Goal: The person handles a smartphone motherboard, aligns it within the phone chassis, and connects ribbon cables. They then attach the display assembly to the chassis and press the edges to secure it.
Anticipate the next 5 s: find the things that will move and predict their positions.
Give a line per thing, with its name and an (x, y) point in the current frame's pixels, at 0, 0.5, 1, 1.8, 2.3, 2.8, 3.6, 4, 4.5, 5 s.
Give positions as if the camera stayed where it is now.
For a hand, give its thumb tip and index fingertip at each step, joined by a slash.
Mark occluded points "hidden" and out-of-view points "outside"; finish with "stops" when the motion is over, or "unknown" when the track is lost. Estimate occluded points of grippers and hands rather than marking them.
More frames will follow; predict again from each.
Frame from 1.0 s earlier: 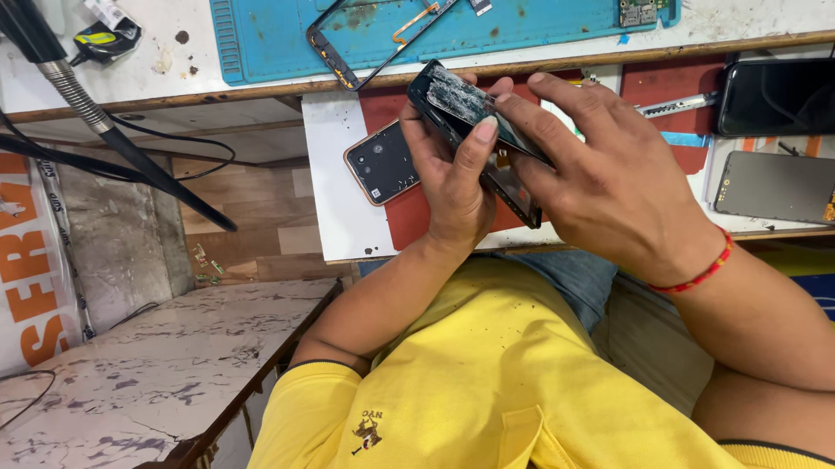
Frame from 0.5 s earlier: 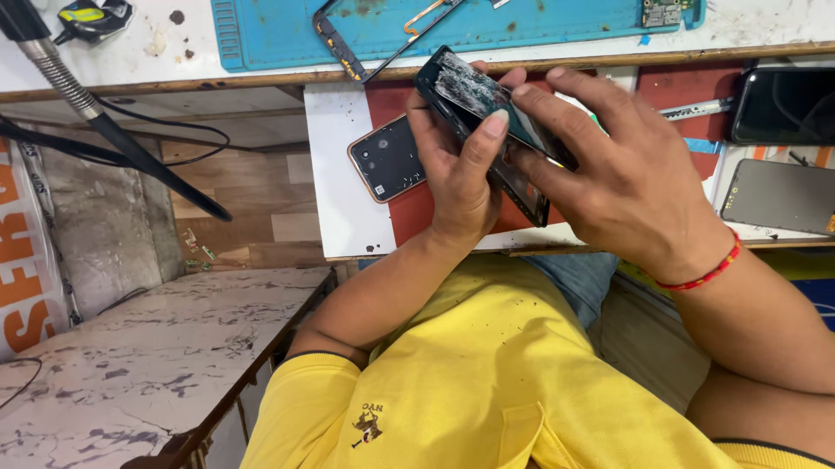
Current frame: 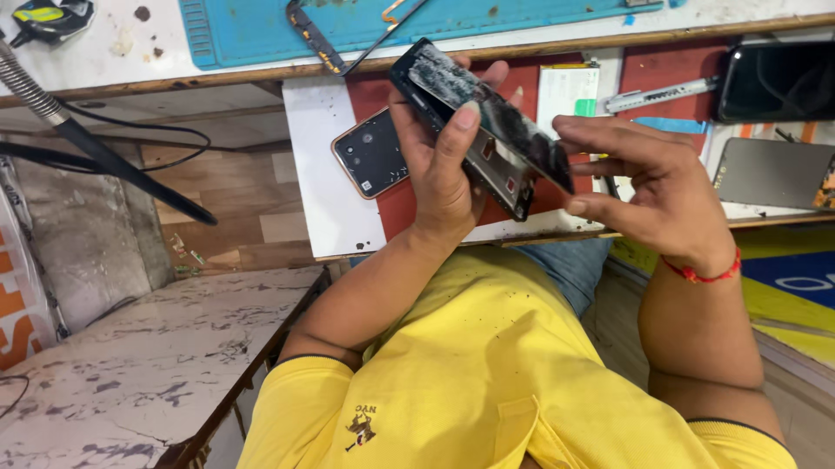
black phone chassis with green motherboard: (467, 143) (466, 145) (467, 152) (479, 162) (477, 163) (476, 160) (485, 166) (471, 164) (495, 114) (481, 118)
cracked phone display panel: (491, 115) (490, 109) (482, 121) (503, 137) (508, 145) (495, 141) (492, 154) (478, 154) hidden hidden
left hand: (469, 115)/(433, 70) (466, 121)/(428, 77) (465, 122)/(428, 75) (489, 137)/(456, 83) (488, 141)/(454, 87) (496, 147)/(451, 84) (508, 183)/(461, 79) (493, 163)/(457, 65) (442, 125)/(417, 61) (469, 143)/(470, 101)
right hand: (568, 206)/(563, 127) (558, 180)/(549, 135) (548, 197)/(560, 184) (531, 206)/(559, 182) (538, 218)/(545, 196) (520, 236)/(539, 191) (532, 227)/(519, 212) (515, 241)/(503, 205) (547, 193)/(554, 138) (524, 196)/(550, 142)

